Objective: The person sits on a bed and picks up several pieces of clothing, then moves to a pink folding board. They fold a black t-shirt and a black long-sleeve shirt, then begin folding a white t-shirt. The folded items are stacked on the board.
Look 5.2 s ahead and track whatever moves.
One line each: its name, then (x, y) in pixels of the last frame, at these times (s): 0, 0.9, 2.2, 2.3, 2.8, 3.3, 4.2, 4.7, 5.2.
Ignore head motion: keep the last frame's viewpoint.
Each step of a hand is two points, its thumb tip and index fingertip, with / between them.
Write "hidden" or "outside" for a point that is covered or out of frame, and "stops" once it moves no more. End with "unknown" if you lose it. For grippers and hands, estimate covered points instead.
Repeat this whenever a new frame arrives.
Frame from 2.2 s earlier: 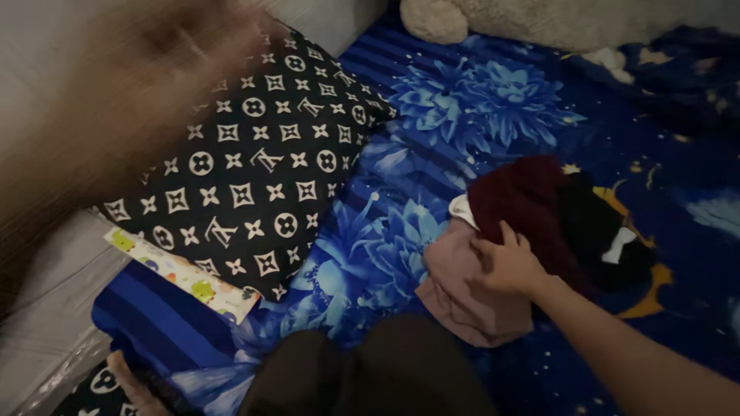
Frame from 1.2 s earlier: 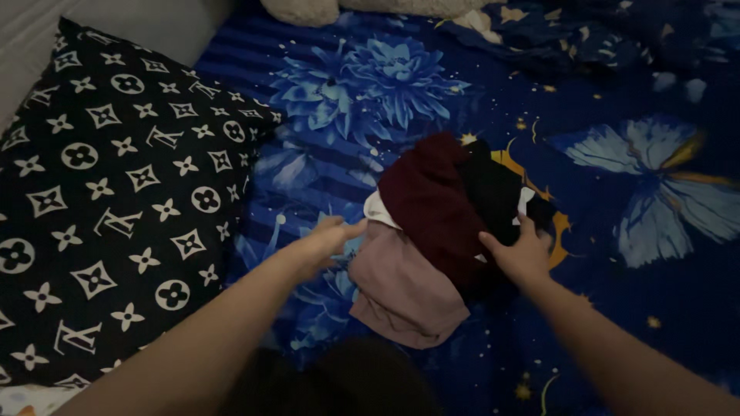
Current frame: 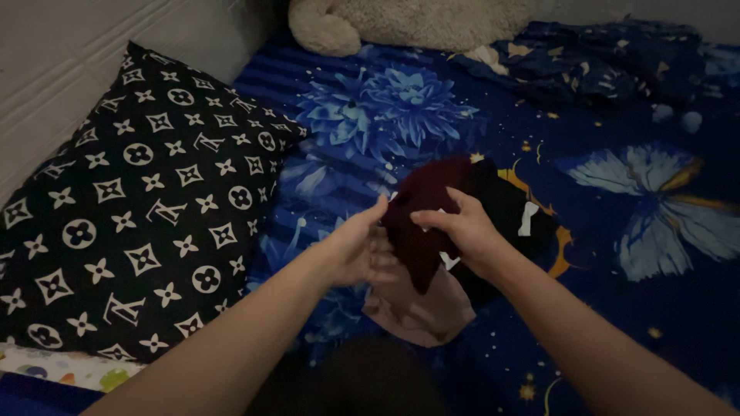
maroon garment: (423, 214) (384, 249) (365, 225) (362, 227) (380, 240) (372, 234) (302, 236) (302, 230) (298, 222)
dusty pink garment: (419, 305) (419, 305) (419, 305) (419, 305) (419, 305) (419, 305) (408, 293) (416, 239) (417, 197)
left hand: (382, 194)/(395, 233) (379, 196)/(384, 190) (317, 181)/(316, 181) (322, 192)/(313, 180) (385, 233)/(377, 202) (351, 188)/(334, 219) (273, 154)/(270, 194) (272, 157)/(274, 195) (266, 163)/(278, 196)
right hand: (414, 217)/(414, 202) (444, 175)/(403, 213) (422, 184)/(421, 176) (420, 182)/(417, 174) (392, 178)/(377, 179) (405, 184)/(403, 180) (425, 310)/(447, 296) (420, 220)/(424, 215) (450, 147)/(432, 147)

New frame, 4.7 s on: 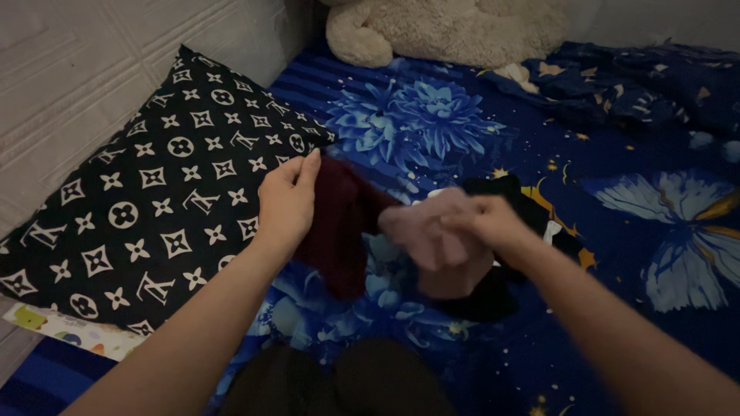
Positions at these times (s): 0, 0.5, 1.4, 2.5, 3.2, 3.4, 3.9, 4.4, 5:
maroon garment: (339, 222) (335, 215) (341, 251) (334, 251) (338, 253) (340, 258) (342, 272) (352, 270) (362, 273)
dusty pink garment: (442, 243) (449, 200) (397, 226) (386, 213) (381, 213) (381, 215) (383, 228) (388, 229) (360, 203)
black garment with small logo: (515, 206) (515, 206) (515, 206) (498, 214) (499, 211) (496, 207) (511, 194) (464, 197) (427, 199)
left hand: (315, 153)/(313, 188) (308, 158)/(316, 190) (379, 190)/(368, 197) (379, 200)/(359, 182) (377, 201)/(350, 188) (377, 197)/(336, 176) (370, 195)/(349, 184) (361, 190)/(351, 195) (377, 180)/(376, 194)
right hand: (448, 224)/(451, 220) (485, 153)/(466, 153) (426, 171)/(407, 182) (525, 230)/(531, 236) (512, 233)/(534, 243) (511, 216)/(518, 213) (503, 192)/(526, 169) (443, 213)/(447, 184) (382, 266)/(385, 224)

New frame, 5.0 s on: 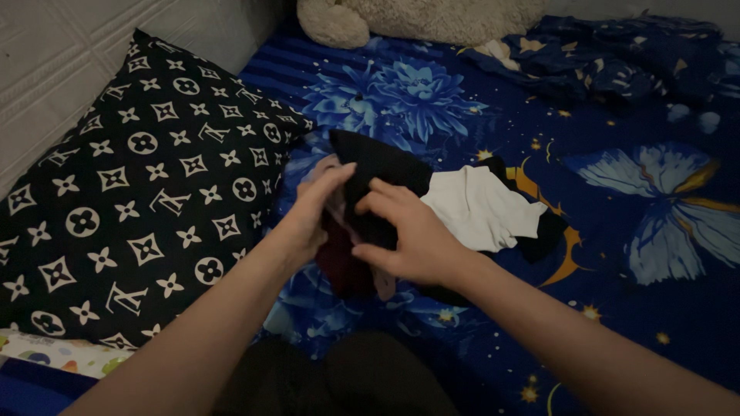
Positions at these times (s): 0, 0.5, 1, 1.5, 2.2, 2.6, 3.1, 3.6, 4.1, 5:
maroon garment: (340, 263) (323, 269) (323, 263) (313, 263) (312, 262) (315, 267) (322, 271) (329, 272) (319, 270) (312, 270)
dusty pink garment: (330, 191) (309, 182) (298, 173) (298, 176) (296, 181) (295, 181) (308, 181) (329, 188) (324, 185) (311, 186)
black garment with small logo: (379, 185) (359, 204) (357, 202) (355, 204) (351, 209) (348, 208) (339, 243) (365, 255) (354, 258) (348, 255)
white garment: (481, 208) (481, 208) (466, 211) (465, 212) (455, 208) (434, 179) (375, 218) (389, 225) (385, 228) (375, 225)
black garment: (449, 294) (449, 294) (449, 294) (449, 294) (449, 294) (449, 294) (449, 294) (449, 294) (449, 294) (437, 194)
left hand: (349, 166)/(351, 181) (344, 184)/(343, 191) (329, 174)/(334, 178) (327, 177)/(324, 187) (327, 179)/(332, 189) (326, 178)/(327, 184) (341, 181)/(342, 188) (371, 197)/(329, 188) (361, 203)/(318, 190) (351, 200)/(341, 194)
right hand: (358, 255)/(359, 212) (374, 226)/(369, 222) (474, 225)/(491, 231) (484, 224)/(481, 232) (495, 175)/(493, 167) (464, 133)/(449, 125) (382, 170)/(364, 165) (381, 186)/(375, 183) (438, 205)/(451, 204) (446, 183)/(452, 160)

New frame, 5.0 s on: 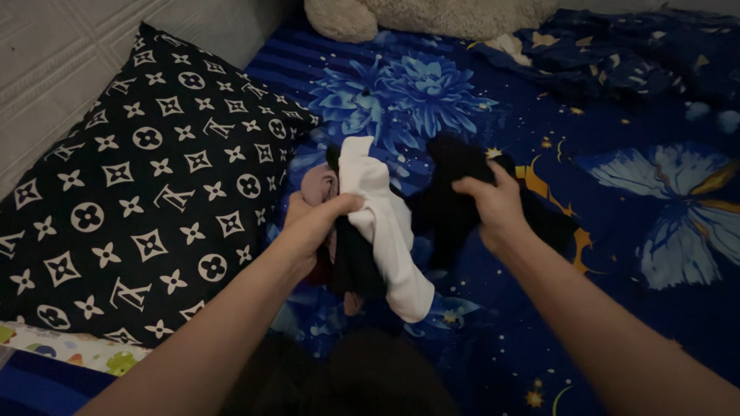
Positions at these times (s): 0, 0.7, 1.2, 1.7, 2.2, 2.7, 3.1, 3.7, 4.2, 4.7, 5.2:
maroon garment: (319, 270) (332, 271) (331, 273) (330, 275) (328, 277) (316, 294) (216, 401) hidden hidden hidden hidden
dusty pink garment: (319, 185) (324, 183) (328, 178) (333, 179) (321, 182) (287, 193) (108, 279) hidden hidden hidden hidden
black garment with small logo: (356, 257) (370, 254) (358, 260) (363, 259) (358, 262) (347, 272) (235, 349) hidden hidden hidden hidden
white garment: (385, 229) (399, 248) (391, 256) (397, 260) (389, 262) (383, 269) (299, 327) outside hidden hidden hidden
black garment: (449, 196) (387, 179) (400, 204) (403, 200) (396, 203) (365, 203) (198, 288) hidden hidden hidden hidden
black garment: (541, 214) (541, 214) (541, 214) (519, 203) (501, 207) (425, 183) (217, 363) hidden hidden hidden hidden
left hand: (360, 200)/(349, 193) (362, 184)/(329, 197) (375, 195)/(324, 189) (378, 197)/(323, 191) (367, 194)/(326, 191) (338, 196)/(313, 200) (177, 271)/(188, 254) unknown
right hand: (456, 183)/(462, 159) (381, 197)/(368, 175) (421, 185)/(405, 176) (505, 247)/(506, 229) (502, 234)/(508, 226) (421, 160)/(409, 158) (248, 205)/(234, 198) unknown

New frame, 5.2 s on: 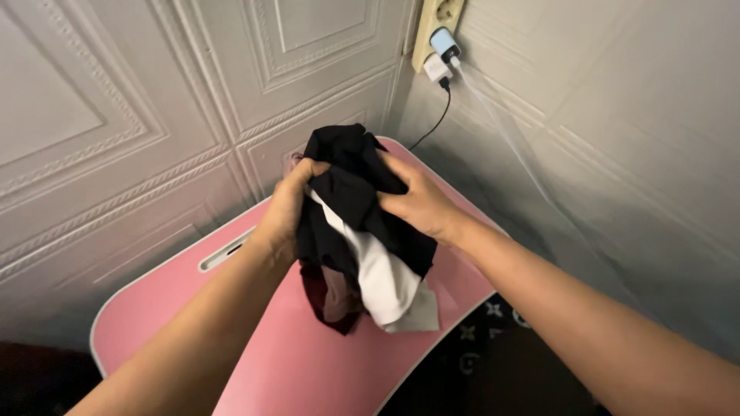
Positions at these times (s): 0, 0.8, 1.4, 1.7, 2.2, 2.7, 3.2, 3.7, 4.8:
maroon garment: (324, 303) (362, 212) (354, 221) stops
dusty pink garment: (294, 162) (332, 132) (356, 205) stops
black garment with small logo: (324, 240) (348, 176) (336, 174) stops
white garment: (382, 275) (392, 210) (403, 186) stops
black garment: (345, 179) (365, 151) (378, 131) stops
black garment: (395, 220) (393, 197) (374, 153) (376, 97) (280, 141) (234, 236) (228, 277) (227, 280) (231, 276)
left hand: (322, 165)/(344, 173) (337, 161)/(301, 185) (310, 154)/(288, 164) (298, 150)/(296, 165) (224, 159)/(254, 170) (175, 244)/(186, 234) (179, 307)/(140, 292) (186, 318)/(184, 299) (189, 276)/(147, 268)
right hand: (371, 198)/(367, 150) (379, 195)/(370, 155) (368, 149)/(367, 133) (367, 54)/(374, 68) (291, 69)/(269, 79) (266, 162)/(250, 177) (278, 244)/(271, 209) (262, 262)/(269, 253) (232, 243)/(228, 217)

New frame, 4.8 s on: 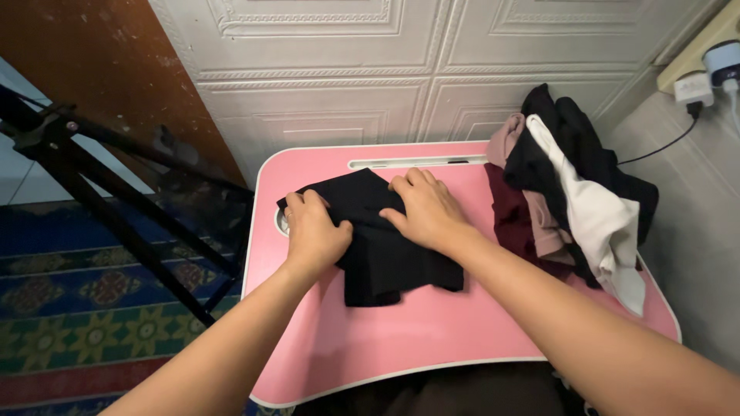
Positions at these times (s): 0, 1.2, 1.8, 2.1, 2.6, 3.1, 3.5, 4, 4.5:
black garment: (372, 240) (372, 222) (368, 253) (368, 257) (369, 261) (371, 242) (367, 236) (371, 229) (360, 240)
left hand: (344, 225)/(321, 204) (328, 251)/(299, 230) (280, 309)/(263, 290) (273, 315)/(254, 295) (317, 238)/(302, 224) (492, 273)/(458, 243) (480, 275)/(455, 255) (471, 267)/(467, 264) (442, 282)/(432, 278)
right hand: (387, 213)/(393, 190) (428, 232)/(457, 210) (455, 274)/(467, 261) (454, 281)/(466, 276) (454, 275)/(474, 247) (455, 211)/(458, 203) (444, 180)/(456, 164) (448, 165)/(445, 157) (417, 165)/(411, 159)

